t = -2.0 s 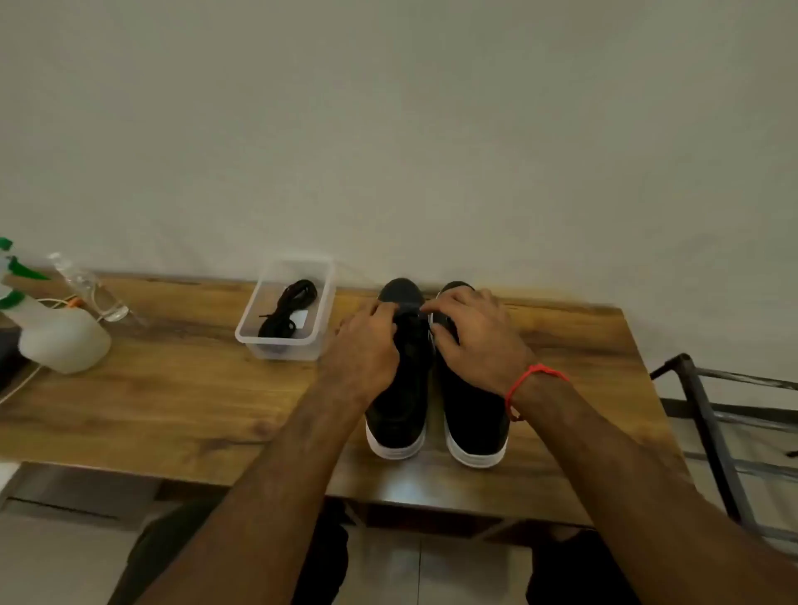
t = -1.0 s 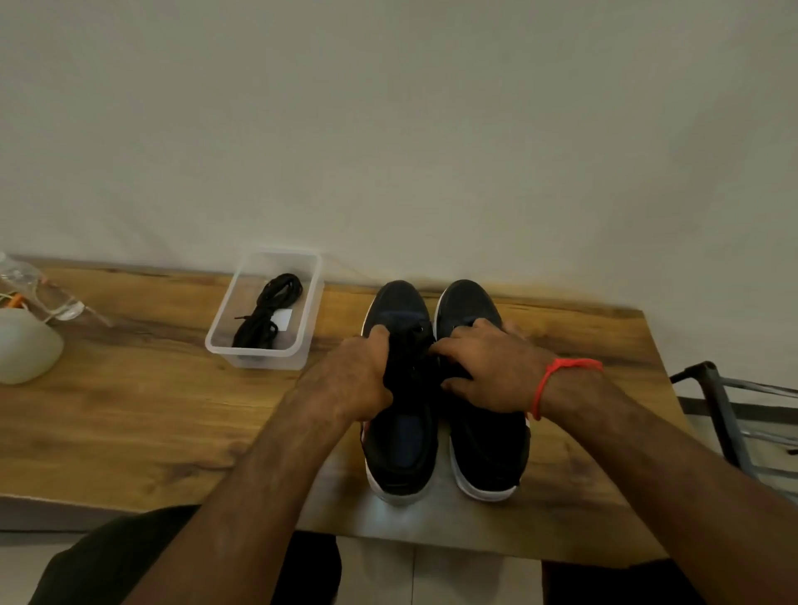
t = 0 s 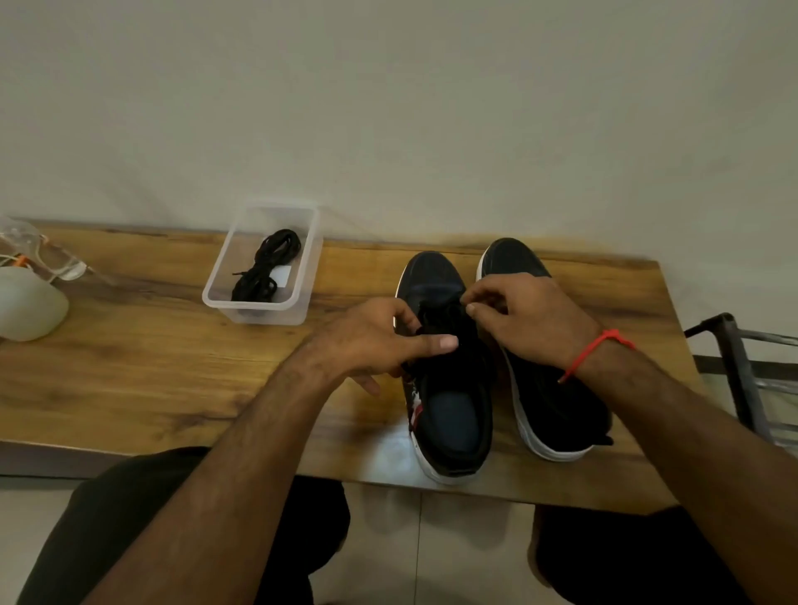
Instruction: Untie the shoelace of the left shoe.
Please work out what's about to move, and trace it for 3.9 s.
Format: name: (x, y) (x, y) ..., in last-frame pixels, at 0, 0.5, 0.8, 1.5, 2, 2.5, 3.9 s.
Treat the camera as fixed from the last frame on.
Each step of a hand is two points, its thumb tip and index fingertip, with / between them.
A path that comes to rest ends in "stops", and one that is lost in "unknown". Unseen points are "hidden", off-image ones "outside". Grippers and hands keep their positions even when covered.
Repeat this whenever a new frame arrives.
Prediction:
black sneaker with white sole: (443, 368) (444, 372) (435, 370) (421, 358) (421, 358) (423, 355) (413, 363)
black shoelace: (449, 324) (454, 337) (440, 337) (423, 324) (429, 321) (427, 321) (418, 339)
left hand: (452, 340)/(423, 334) (447, 330)/(427, 341) (417, 328)/(413, 335) (418, 309)/(404, 326) (418, 321)/(402, 331) (407, 325)/(400, 335) (383, 369)/(369, 360)
right hand: (470, 302)/(460, 300) (458, 334)/(457, 311) (455, 330)/(447, 309) (431, 331)/(439, 332) (449, 311)/(443, 308) (463, 293)/(457, 288) (422, 373)/(428, 303)

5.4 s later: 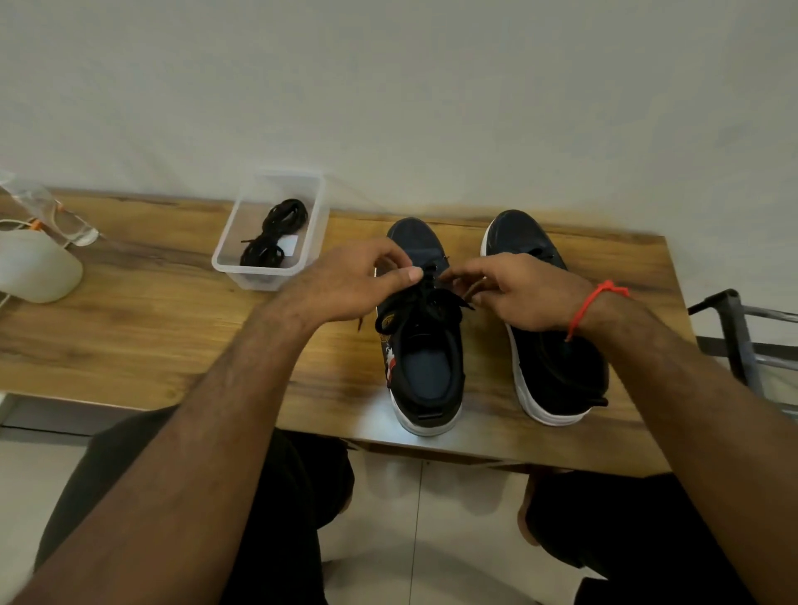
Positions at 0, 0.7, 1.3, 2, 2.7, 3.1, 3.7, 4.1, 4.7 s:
black sneaker with white sole: (421, 327) (426, 326) (426, 326) (426, 326) (429, 326) (425, 329) (423, 329) (446, 327) (441, 325)
black shoelace: (425, 292) (442, 284) (460, 268) (464, 265) (480, 258) (492, 269) (496, 290) (499, 305) (432, 284)
left hand: (421, 271)/(414, 264) (416, 340)/(417, 257) (412, 343)/(411, 230) (413, 342)/(412, 241) (415, 340)/(417, 248) (406, 344)/(416, 253) (421, 337)/(431, 262) (453, 312)/(436, 260) (432, 289)/(428, 284)
right hand: (473, 300)/(438, 277) (477, 251)/(472, 251) (585, 172)/(565, 178) (629, 154)/(601, 156) (659, 143)/(629, 141) (722, 122)/(690, 113) (692, 124)/(662, 124) (576, 150)/(566, 138) (433, 287)/(444, 281)

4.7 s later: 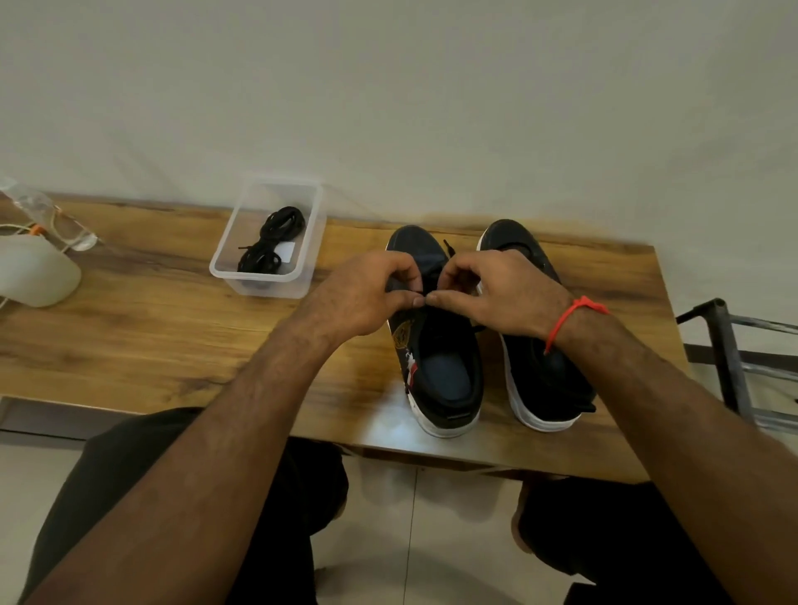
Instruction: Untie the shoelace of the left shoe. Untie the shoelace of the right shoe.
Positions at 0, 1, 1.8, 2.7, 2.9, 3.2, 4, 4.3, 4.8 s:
black shoelace: (425, 292) (435, 289) (420, 281) (428, 283) (430, 282) (427, 271) (434, 286) (448, 299) (428, 291)
left hand: (425, 296)/(421, 292) (422, 293)/(434, 280) (397, 251)/(388, 253) (419, 274)/(417, 294) (423, 276)/(427, 289) (413, 232)/(400, 254) (369, 275)/(329, 278) (429, 285)/(418, 284) (423, 288)/(422, 290)
right hand: (426, 295)/(437, 289) (449, 283)/(443, 276) (445, 295)/(449, 280) (428, 296)/(433, 290) (428, 299)/(428, 290) (441, 273)/(442, 275) (574, 163)/(582, 145) (520, 187)/(519, 177) (433, 299)/(429, 291)

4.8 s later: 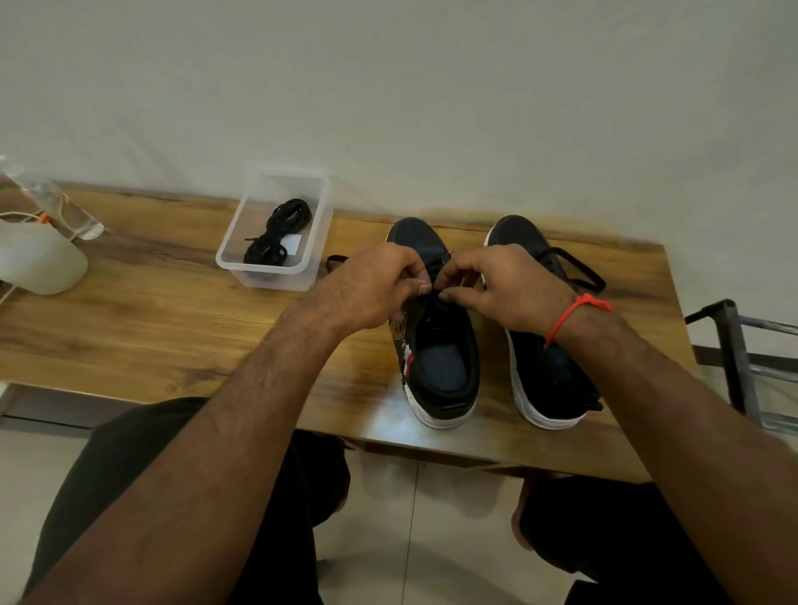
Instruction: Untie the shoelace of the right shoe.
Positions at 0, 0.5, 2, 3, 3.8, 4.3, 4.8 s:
black sneaker with white sole: (433, 323) (425, 319) (421, 310) (421, 310) (428, 315) stops
black shoelace: (435, 286) (430, 283) (436, 227) (423, 266) (428, 273) (436, 273) (422, 267)
left hand: (430, 283)/(429, 285) (413, 276)/(410, 284) (356, 160)/(379, 186) (366, 261)/(347, 254) (410, 286)/(417, 267) (433, 279)/(427, 265) (406, 249)/(400, 259)
right hand: (440, 293)/(436, 285) (441, 290)/(446, 286) (482, 201)/(483, 221) (478, 246)/(481, 254) (444, 287)/(446, 258) (437, 282)/(446, 275) (445, 277)/(454, 280)

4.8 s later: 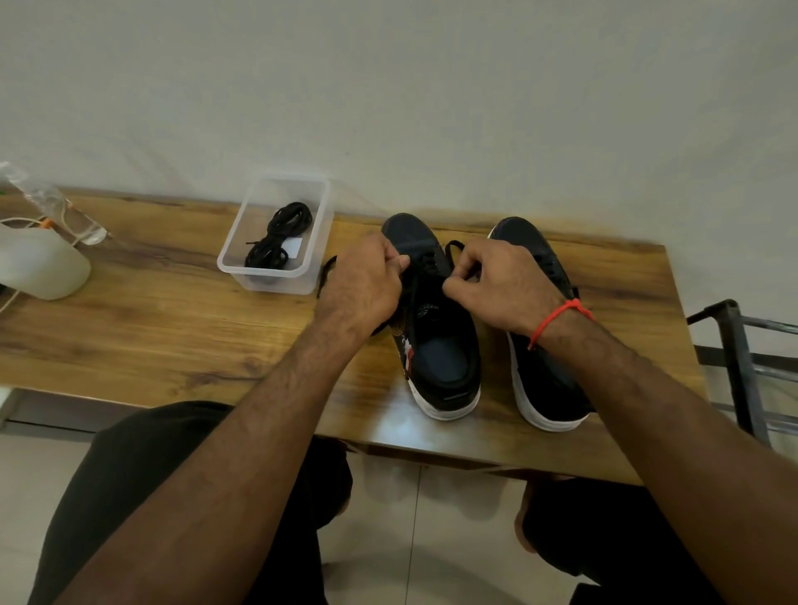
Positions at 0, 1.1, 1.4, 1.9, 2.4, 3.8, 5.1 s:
black shoelace: (423, 269) (449, 275) (442, 274) (430, 264) (421, 265) (444, 276) (425, 283)
left hand: (406, 252)/(400, 261) (444, 289)/(443, 262) (433, 271)/(428, 268) (443, 277)/(444, 251) (387, 221)/(379, 219) (447, 292)/(432, 281) (421, 313)/(418, 257)
right hand: (446, 279)/(455, 283) (447, 288)/(458, 297) (446, 287)/(461, 295) (451, 285)/(468, 294) (450, 284)/(469, 290) (454, 289)/(482, 293) (423, 296)/(423, 277)

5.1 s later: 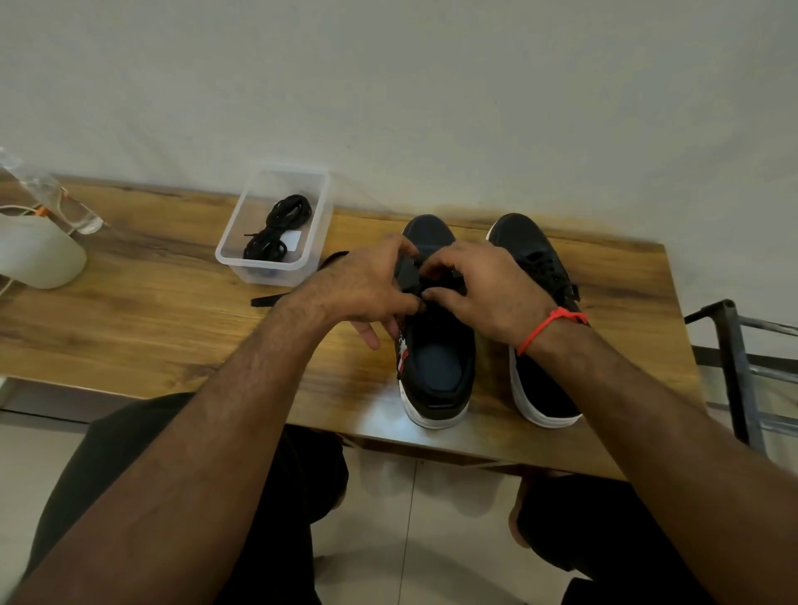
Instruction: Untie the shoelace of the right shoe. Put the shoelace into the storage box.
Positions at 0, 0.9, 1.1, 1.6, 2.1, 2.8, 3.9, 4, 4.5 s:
black shoelace: (424, 277) (433, 272) (453, 273) (454, 265) (422, 275) (426, 271) (435, 270) (438, 269) (451, 273)
left hand: (420, 307)/(417, 251) (417, 308)/(411, 254) (418, 308)/(411, 252) (416, 308)/(410, 252) (416, 309)/(411, 254) (419, 309)/(412, 255) (408, 307)/(408, 254) (405, 309)/(407, 255) (445, 279)/(440, 259)
right hand: (422, 290)/(422, 272) (440, 251)/(446, 261) (481, 218)/(483, 224) (508, 213)/(515, 212) (425, 285)/(428, 274) (449, 271)/(432, 259) (443, 291)/(452, 258) (456, 285)/(472, 264) (453, 284)/(462, 305)

